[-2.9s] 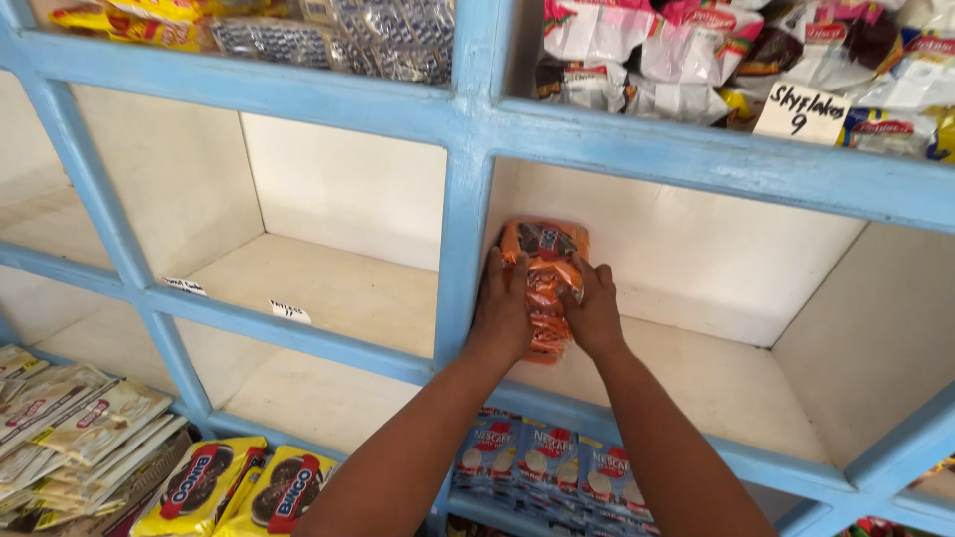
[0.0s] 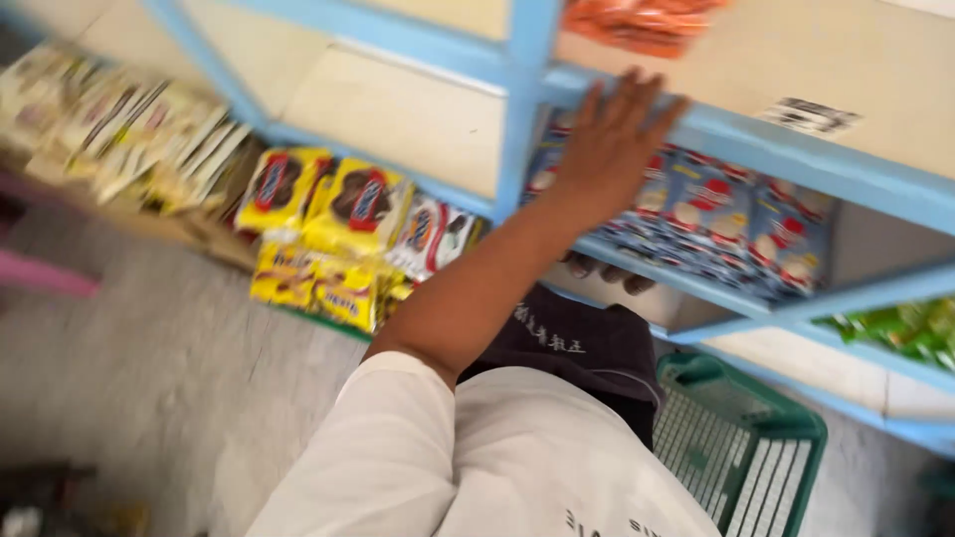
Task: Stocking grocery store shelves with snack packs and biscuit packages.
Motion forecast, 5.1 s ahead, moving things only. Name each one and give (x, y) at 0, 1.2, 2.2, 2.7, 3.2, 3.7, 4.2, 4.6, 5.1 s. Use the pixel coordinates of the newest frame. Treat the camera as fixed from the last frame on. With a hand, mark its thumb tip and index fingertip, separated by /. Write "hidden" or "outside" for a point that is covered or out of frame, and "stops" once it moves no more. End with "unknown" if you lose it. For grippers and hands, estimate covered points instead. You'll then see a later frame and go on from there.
yellow Bingo biscuit pack: (360, 206) (360, 206) (360, 206) (349, 217) (362, 232) (429, 268) (432, 266) (426, 261) (433, 258)
dark purple cushion with white characters: (567, 343) (558, 349) (574, 352) (538, 350) stops
left hand: (625, 168)/(671, 116) (472, 387)/(484, 374) (442, 362)/(453, 349) (359, 285)/(374, 261) (374, 263)/(378, 258) (406, 315)/(409, 301) (406, 316)/(411, 302) (405, 317)/(406, 297) (413, 306)/(412, 282)

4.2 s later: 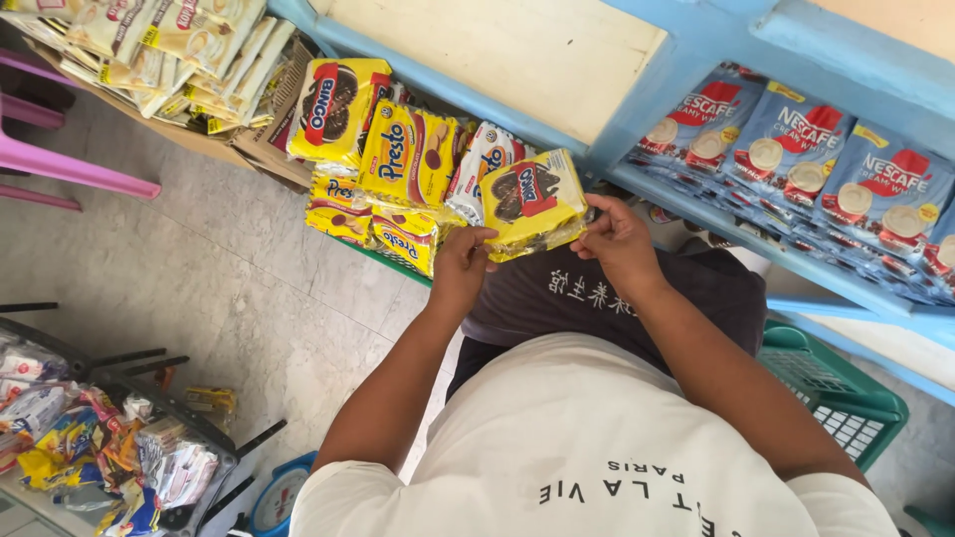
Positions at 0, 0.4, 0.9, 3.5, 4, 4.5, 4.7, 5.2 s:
yellow Bingo biscuit pack: (531, 198) (523, 191) (524, 186) outside outside stops
white Presto biscuit pack: (485, 164) (485, 164) (485, 164) (485, 164) (485, 164) (485, 164) (485, 164) (495, 197)
left hand: (487, 250)/(494, 235) (487, 251)/(489, 228) (495, 239)/(494, 210) unknown
right hand: (583, 236)/(585, 200) (572, 235)/(576, 187) (559, 215)/(553, 178) outside unknown

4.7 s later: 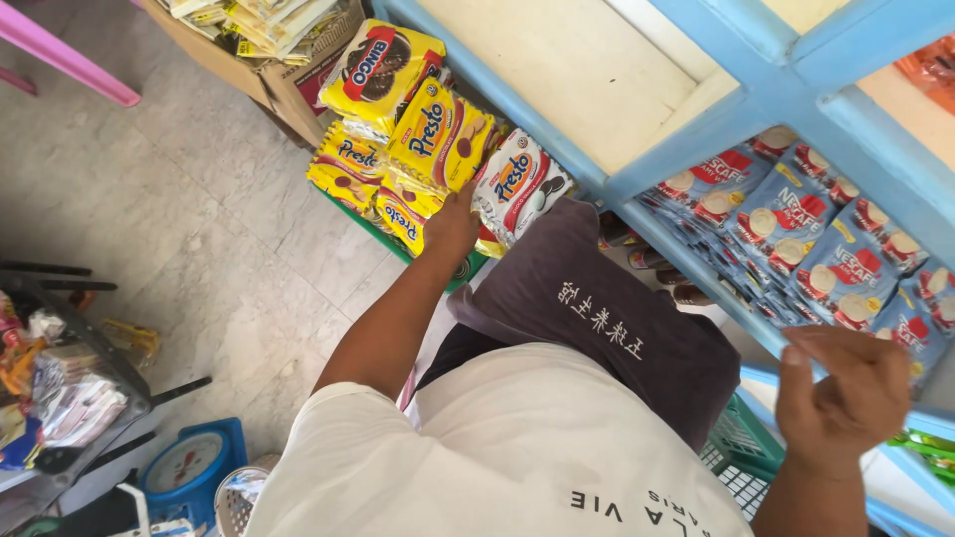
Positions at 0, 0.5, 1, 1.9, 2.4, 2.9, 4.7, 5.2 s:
white Presto biscuit pack: (521, 183) (519, 189) (509, 225) (886, 378) outside outside outside outside
left hand: (477, 213)/(472, 183) (473, 209)/(483, 200) (518, 201)/(533, 193) (708, 278)/(747, 269) (934, 408)/outside outside unknown
right hand: (810, 345)/(817, 349) (753, 378)/(760, 375) (657, 346)/(659, 326) (795, 398)/(807, 346) outside outside outside unknown

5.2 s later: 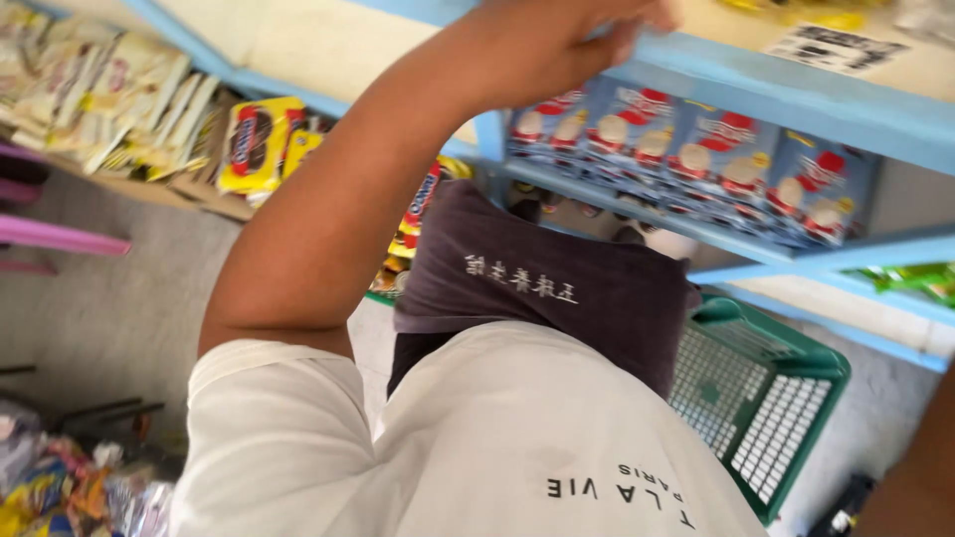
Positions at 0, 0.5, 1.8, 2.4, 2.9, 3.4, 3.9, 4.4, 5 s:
yellow Presto biscuit pack: (303, 149) (306, 193) (376, 285) (465, 279) (471, 248) (531, 211) outside outside outside

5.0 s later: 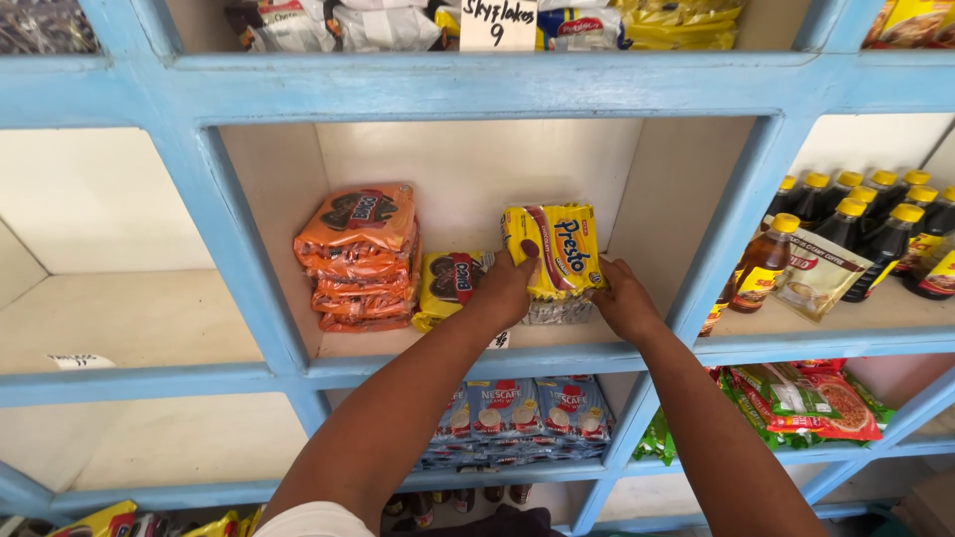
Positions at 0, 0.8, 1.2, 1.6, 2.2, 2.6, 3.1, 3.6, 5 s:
yellow Presto biscuit pack: (554, 249) (557, 254) (526, 264) stops
yellow Bingo biscuit pack: (293, 531) (293, 531) (293, 531) (293, 531) (293, 531) (267, 536) outside outside outside
dark purple cushion with white characters: (485, 524) (485, 524) (485, 524) outside outside outside outside outside outside
left hand: (520, 291)/(535, 258) (520, 294)/(537, 273) (387, 413)/(400, 382) outside outside outside outside outside outside
right hand: (587, 294)/(587, 263) (612, 289)/(606, 260) unknown

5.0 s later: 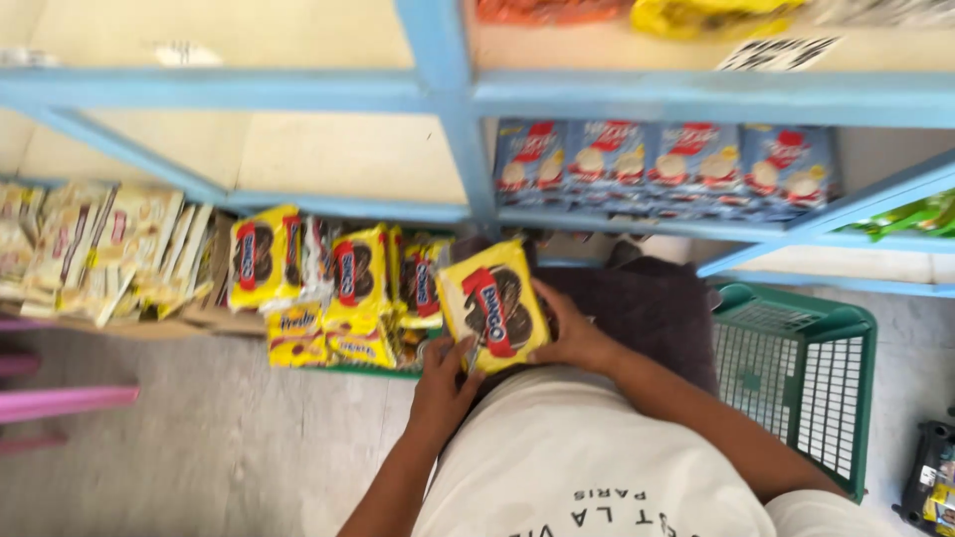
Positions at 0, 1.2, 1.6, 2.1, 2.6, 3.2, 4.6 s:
yellow Bingo biscuit pack: (494, 306) (611, 173) outside outside outside outside hidden
left hand: (484, 374)/(475, 338) (542, 270)/(564, 229) (668, 126)/(718, 59) outside outside (636, 7)/outside (354, 316)/(350, 300)
right hand: (529, 352)/(535, 277) (683, 311)/(682, 254) (841, 130)/(855, 48) outside outside (762, 22)/outside (826, 219)/(846, 197)

